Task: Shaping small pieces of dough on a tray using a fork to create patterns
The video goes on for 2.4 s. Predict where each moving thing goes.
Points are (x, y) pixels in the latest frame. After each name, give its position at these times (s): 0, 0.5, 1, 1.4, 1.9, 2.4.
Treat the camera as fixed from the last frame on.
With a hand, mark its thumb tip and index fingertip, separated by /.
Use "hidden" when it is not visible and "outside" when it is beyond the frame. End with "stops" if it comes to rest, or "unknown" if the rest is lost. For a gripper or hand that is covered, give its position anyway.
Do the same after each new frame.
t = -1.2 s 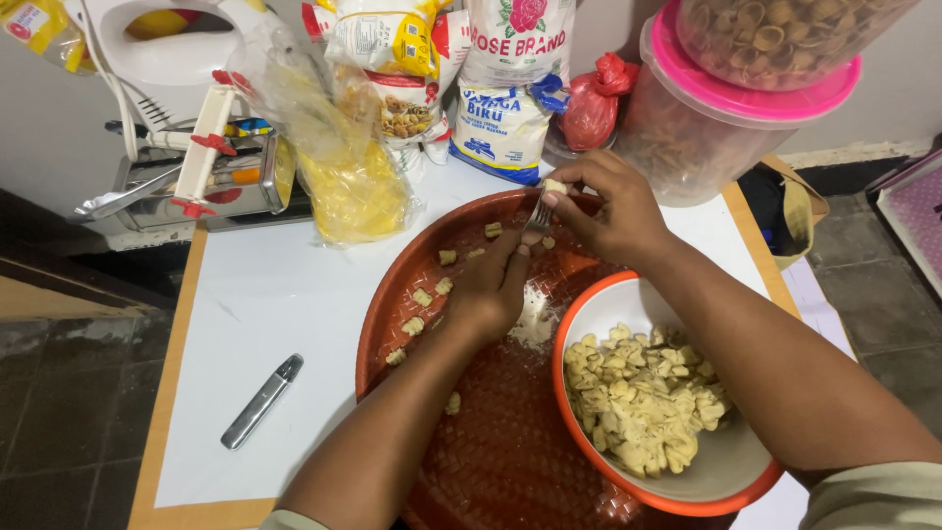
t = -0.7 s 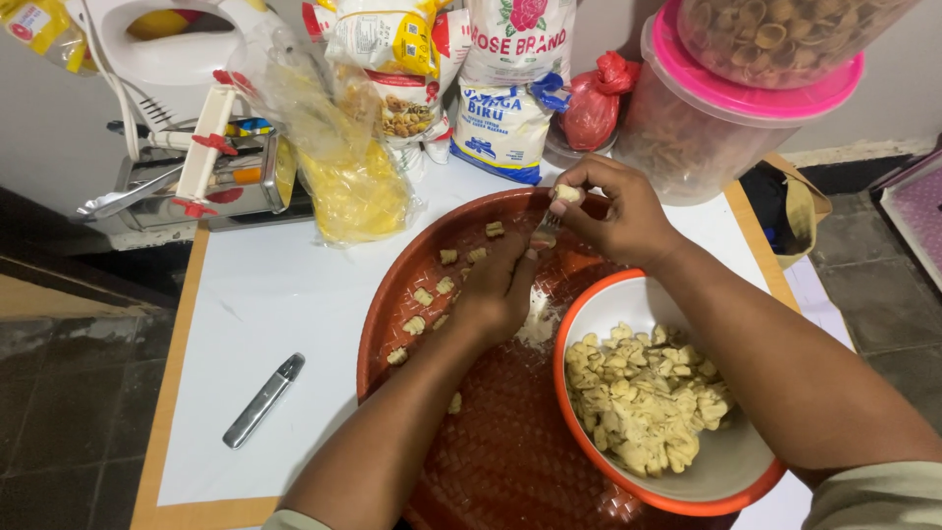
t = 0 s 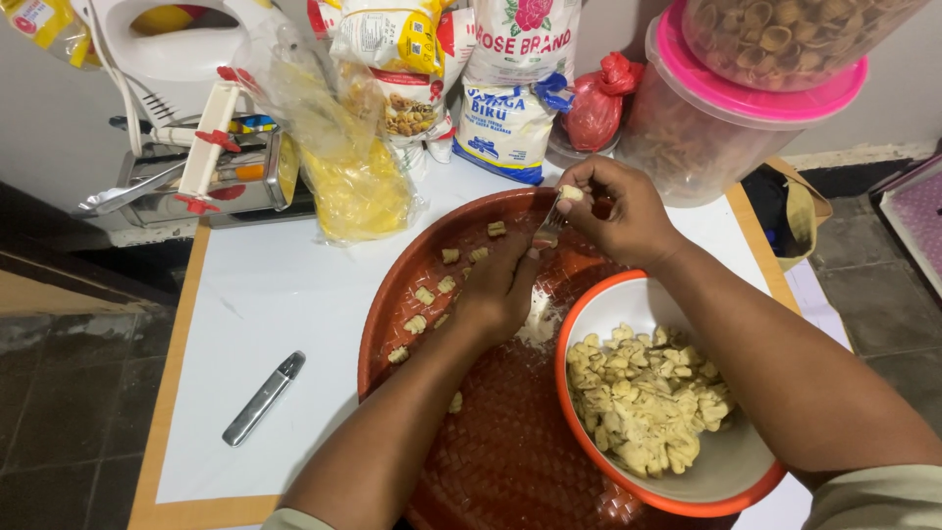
metal fork: (543, 238) (519, 219) (492, 215) (488, 214) stops
small ridged dough piece: (571, 193) (568, 175) (540, 207) (538, 208) (536, 209) hidden
left hand: (534, 251)/(549, 242) (510, 235)/(531, 247) (492, 220)/(517, 221) (486, 213)/(512, 211) (484, 218)/(508, 219) (479, 216)/(503, 217)
right hand: (559, 206)/(564, 194) (560, 183)/(565, 166) (536, 216)/(534, 194) (539, 220)/(538, 198) (543, 218)/(533, 199) (549, 258)/(548, 241)

